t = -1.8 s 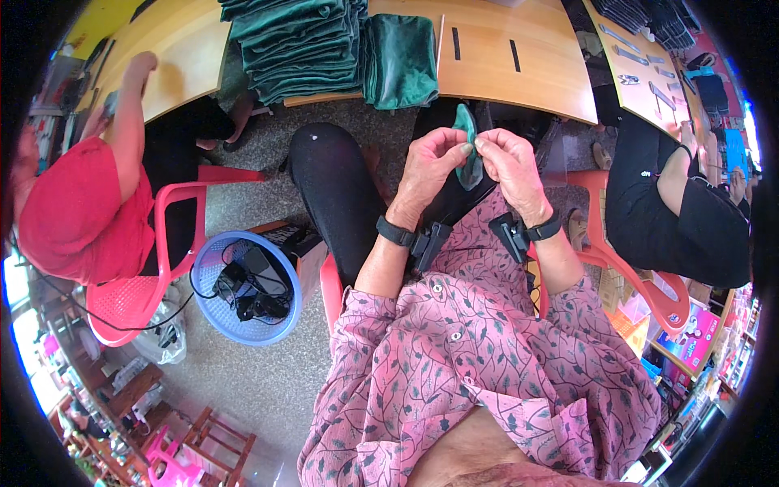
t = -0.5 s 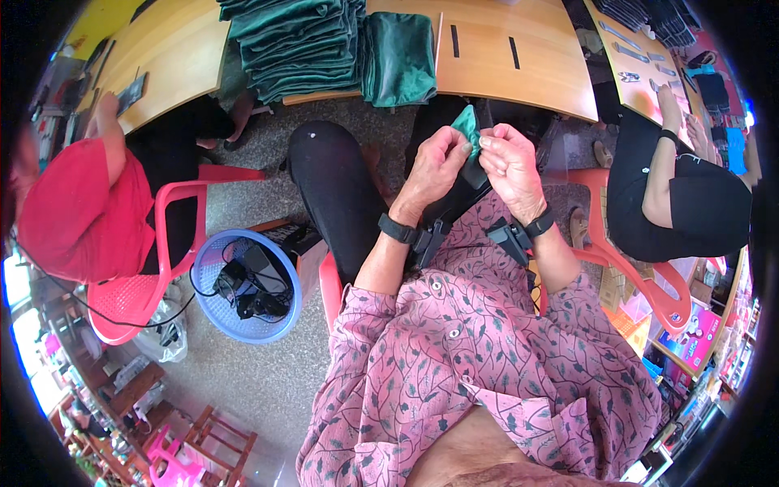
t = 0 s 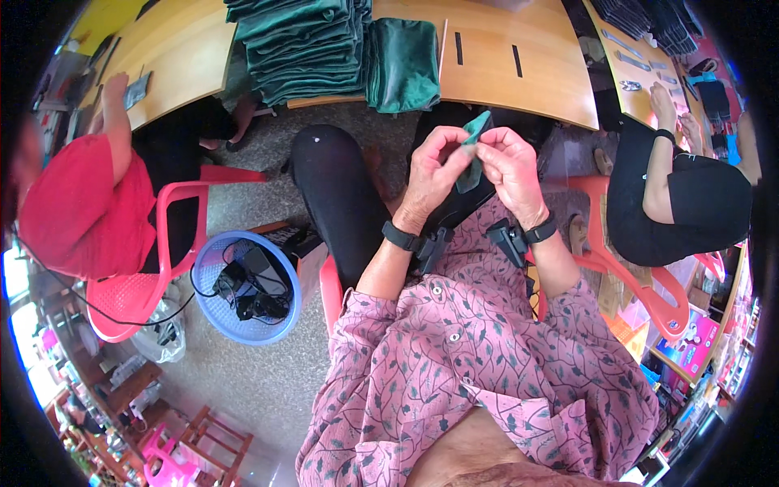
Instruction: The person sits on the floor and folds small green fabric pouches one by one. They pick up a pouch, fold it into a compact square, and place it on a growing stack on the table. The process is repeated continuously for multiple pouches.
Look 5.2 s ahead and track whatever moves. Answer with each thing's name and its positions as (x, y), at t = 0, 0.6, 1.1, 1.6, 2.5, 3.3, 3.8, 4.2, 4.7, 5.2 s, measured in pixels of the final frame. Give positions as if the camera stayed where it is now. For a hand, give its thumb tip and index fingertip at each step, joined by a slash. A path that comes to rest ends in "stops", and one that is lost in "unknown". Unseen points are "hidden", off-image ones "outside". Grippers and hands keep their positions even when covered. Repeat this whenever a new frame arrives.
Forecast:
green satin pouch: (472, 151) (465, 150) (439, 68) (417, 65) (412, 63) (406, 61) stops
green satin pouch: hidden hidden hidden hidden hidden hidden hidden hidden (519, 73) (493, 126)
left hand: (467, 148)/(466, 138) (466, 146)/(461, 139) (424, 111)/(429, 117) (409, 99)/(413, 113) (404, 89)/(389, 81) (421, 95)/(398, 72) (430, 99)/(405, 76) (424, 103)/(423, 99) (456, 108)/(449, 84) (462, 121)/(462, 117)
right hand: (485, 146)/(488, 139) (476, 129)/(481, 120) (443, 17)/(445, 13) (410, 32)/(406, 18) (395, 28)/(398, 14) (386, 73)/(376, 37) outside outside (568, 32)/(571, 22) (520, 84)/(523, 75)

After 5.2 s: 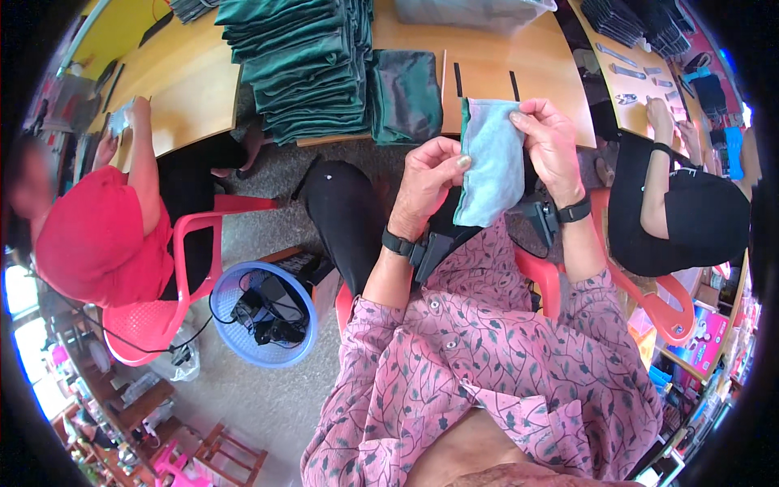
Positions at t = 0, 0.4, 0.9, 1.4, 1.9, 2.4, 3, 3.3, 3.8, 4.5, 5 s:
green satin pouch: (492, 159) (467, 152) (467, 152) (471, 154) (467, 152) (467, 154) (469, 157) (465, 157) (460, 166) (459, 167) (469, 174)
left hand: (463, 157)/(462, 152) (461, 151)/(459, 150) (473, 156)/(471, 154) (470, 155)/(466, 152) (460, 171)/(457, 163) (464, 163)/(457, 160) (462, 173)/(455, 164) (465, 167)/(459, 147) (464, 168)/(459, 159) (454, 170)/(446, 160) (471, 175)/(467, 159)
right hand: (517, 115)/(519, 105) (486, 166)/(494, 161) (486, 171)/(491, 173) (487, 167)/(489, 171) (479, 182)/(485, 182) (469, 180)/(478, 180) (478, 182)/(485, 181) (476, 179)/(483, 178) (470, 186)/(477, 170) (474, 183)/(481, 184) (488, 168)/(489, 162)

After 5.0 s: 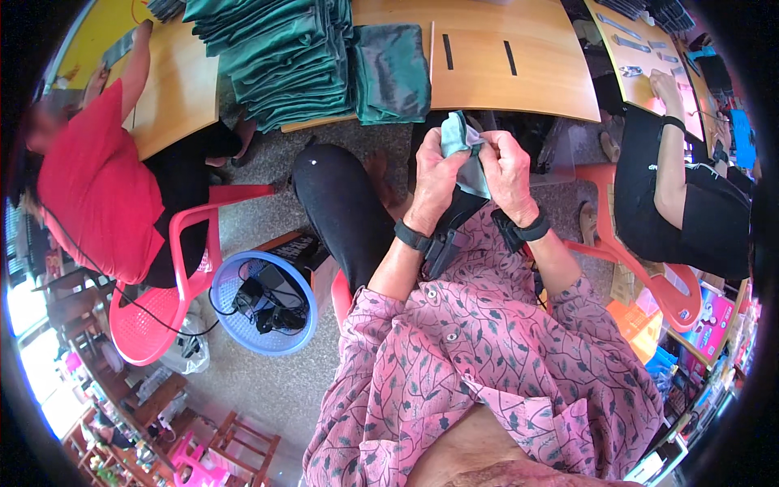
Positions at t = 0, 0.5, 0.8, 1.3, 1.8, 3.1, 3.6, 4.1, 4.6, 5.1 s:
green satin pouch: (465, 151) (478, 155) (465, 153) (474, 151) (478, 146) (484, 156) (478, 167) (490, 166) (489, 156) (486, 140)
left hand: (467, 152)/(463, 134) (475, 157)/(483, 137) (459, 142)/(457, 114) (473, 146)/(455, 109) (485, 155)/(466, 110) (483, 155)/(479, 158) (460, 151)/(461, 141) (470, 165)/(477, 162) (478, 155)/(481, 158) (485, 161)/(484, 158)
right hand: (485, 144)/(486, 137) (486, 143)/(487, 140) (480, 147)/(480, 143) (492, 152)/(489, 146) (494, 147)/(495, 136) (492, 151)/(492, 150) (490, 165)/(491, 168) (506, 139)/(500, 143) (505, 134)/(499, 138) (495, 145)/(500, 150)

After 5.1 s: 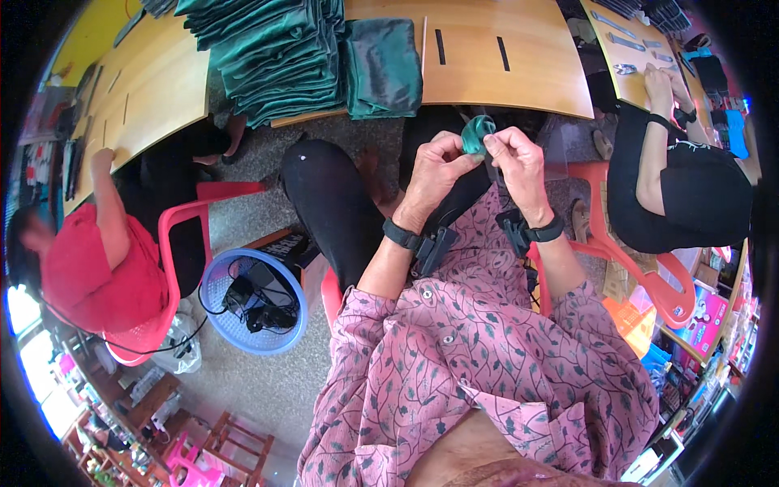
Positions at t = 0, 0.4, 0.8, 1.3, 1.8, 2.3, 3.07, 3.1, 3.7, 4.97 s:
green satin pouch: (478, 135) (479, 138) (465, 130) (470, 139) (479, 144) (481, 144) (480, 146) (481, 147) (453, 127) (467, 143)
left hand: (478, 156)/(477, 153) (466, 148)/(469, 144) (459, 137)/(457, 135) (459, 137)/(461, 137) (469, 147)/(482, 145) (477, 149)/(480, 160) (480, 157)/(481, 169) (480, 160)/(481, 171) (467, 143)/(471, 150) (463, 139)/(471, 137)
right hand: (488, 140)/(493, 145) (498, 135)/(495, 147) (480, 146)/(489, 157) (489, 133)/(485, 147) (485, 121)/(485, 135) (488, 123)/(490, 134) (481, 122)/(485, 132) (480, 123)/(485, 132) (478, 136)/(484, 143) (483, 141)/(485, 146)

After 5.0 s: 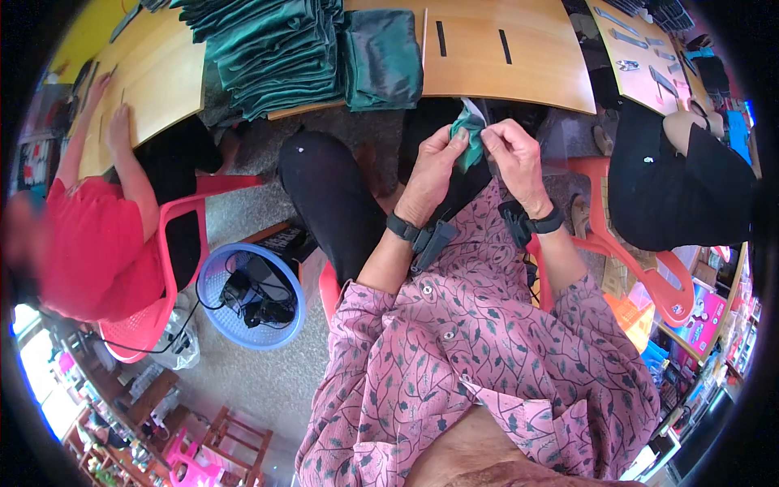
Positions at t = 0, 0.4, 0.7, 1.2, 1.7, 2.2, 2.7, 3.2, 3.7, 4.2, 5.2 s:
green satin pouch: (469, 135) (463, 132) (465, 140) (473, 142) (474, 142) (474, 143) (472, 156) (460, 155) (466, 126) (522, 128) (507, 154)
left hand: (465, 131)/(472, 129) (473, 138)/(471, 134) (466, 136)/(472, 132) (471, 144)/(482, 144) (476, 147)/(483, 142) (473, 148)/(482, 144) (471, 157)/(475, 161) (459, 153)/(471, 153) (489, 154)/(489, 140) (475, 144)/(481, 138) (497, 164)/(497, 152)
right hand: (485, 133)/(487, 139) (482, 133)/(485, 147) (485, 130)/(490, 142) (484, 131)/(489, 141) (489, 127)/(489, 134) (487, 126)/(487, 136) (482, 133)/(484, 142) (480, 132)/(479, 142) (495, 126)/(495, 125) (552, 112)/(540, 109) (522, 106)/(521, 107)

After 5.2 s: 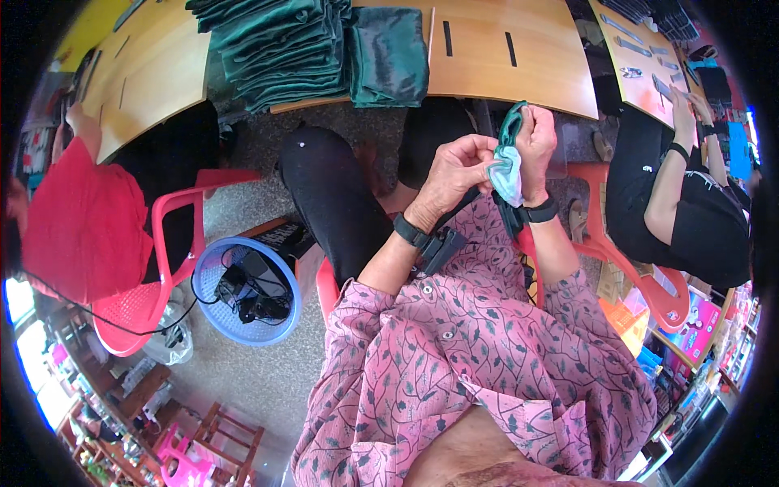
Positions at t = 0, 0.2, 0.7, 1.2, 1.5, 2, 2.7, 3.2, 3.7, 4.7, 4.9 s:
green satin pouch: (509, 156) (513, 158) (495, 149) (485, 140) (455, 157) (459, 154) (466, 153) (467, 137) (455, 138) (447, 150) (448, 151)
left hand: (499, 166)/(498, 154) (505, 182)/(499, 175) (482, 166)/(482, 150) (455, 139)/(446, 134) (441, 132)/(429, 131) (442, 130)/(430, 125) (448, 136)/(447, 114) (465, 140)/(463, 124) (455, 134)/(449, 121) (447, 131)/(429, 116) (450, 131)/(433, 118)
right hand: (525, 109)/(524, 110) (517, 107)/(517, 110) (513, 109)/(514, 111) (520, 117)/(511, 119) (476, 160)/(474, 162) (464, 151)/(472, 141) (479, 137)/(488, 124) (479, 140)/(485, 136) (457, 156)/(468, 145) (444, 184)/(454, 177) (460, 151)/(471, 143)

